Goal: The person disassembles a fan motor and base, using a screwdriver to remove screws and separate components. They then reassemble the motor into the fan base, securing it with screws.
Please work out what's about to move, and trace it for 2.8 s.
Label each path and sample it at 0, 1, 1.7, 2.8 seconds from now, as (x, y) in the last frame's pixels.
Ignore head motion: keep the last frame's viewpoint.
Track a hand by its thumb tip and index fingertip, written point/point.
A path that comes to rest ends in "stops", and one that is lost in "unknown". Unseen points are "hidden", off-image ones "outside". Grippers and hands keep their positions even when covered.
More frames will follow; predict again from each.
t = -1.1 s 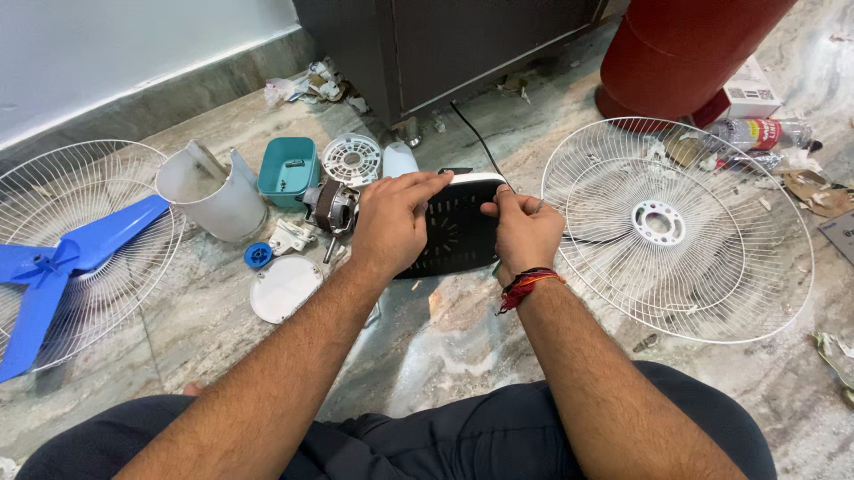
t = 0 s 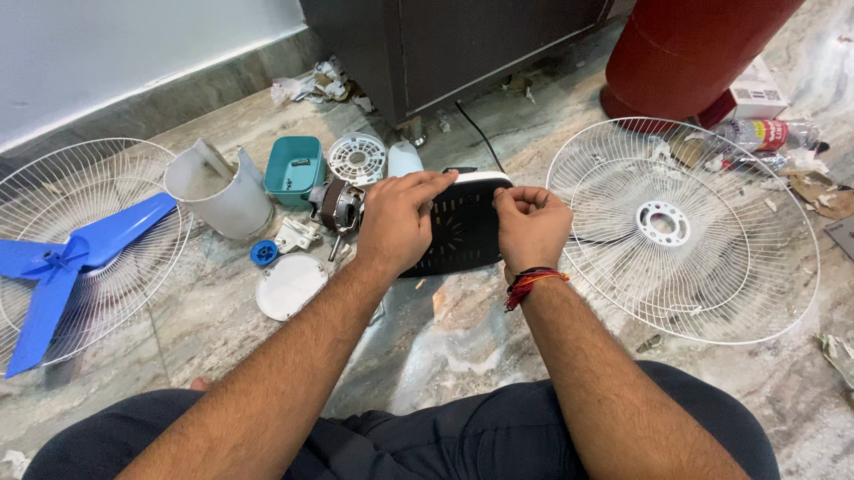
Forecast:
green-handled screwdriver: hidden hidden (488, 279) (512, 277)
left hand: (427, 201)/(456, 177) (430, 200)/(455, 176) (425, 212)/(427, 207) (303, 161)/(315, 173)
right hand: (500, 189)/(506, 195) (500, 196)/(504, 202) (453, 208)/(445, 222) (490, 251)/(480, 231)

